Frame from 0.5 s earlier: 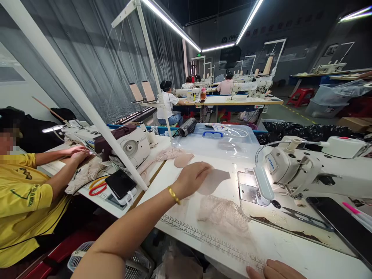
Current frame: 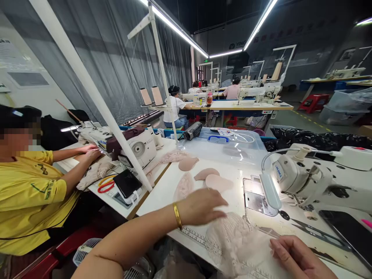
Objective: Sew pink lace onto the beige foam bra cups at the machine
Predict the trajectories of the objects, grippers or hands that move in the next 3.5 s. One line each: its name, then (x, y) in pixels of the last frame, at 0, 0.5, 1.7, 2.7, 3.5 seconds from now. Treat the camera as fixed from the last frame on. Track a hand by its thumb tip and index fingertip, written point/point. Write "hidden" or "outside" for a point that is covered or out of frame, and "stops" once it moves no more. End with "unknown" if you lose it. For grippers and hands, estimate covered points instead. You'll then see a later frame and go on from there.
pink lace bra piece: hidden hidden (253, 200) (251, 203) (258, 212)
left hand: (222, 218)/(223, 206) (197, 165)/(194, 161) (245, 207)/(241, 208) (250, 210)/(249, 214) (255, 208)/(253, 210)

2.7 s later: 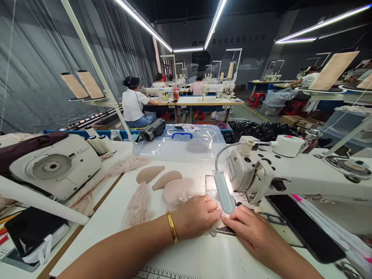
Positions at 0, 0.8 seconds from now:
pink lace bra piece: (213, 208) (219, 216)
left hand: (211, 216)/(211, 221) (217, 211)/(215, 214)
right hand: (237, 225)/(223, 223) (236, 216)/(233, 223)

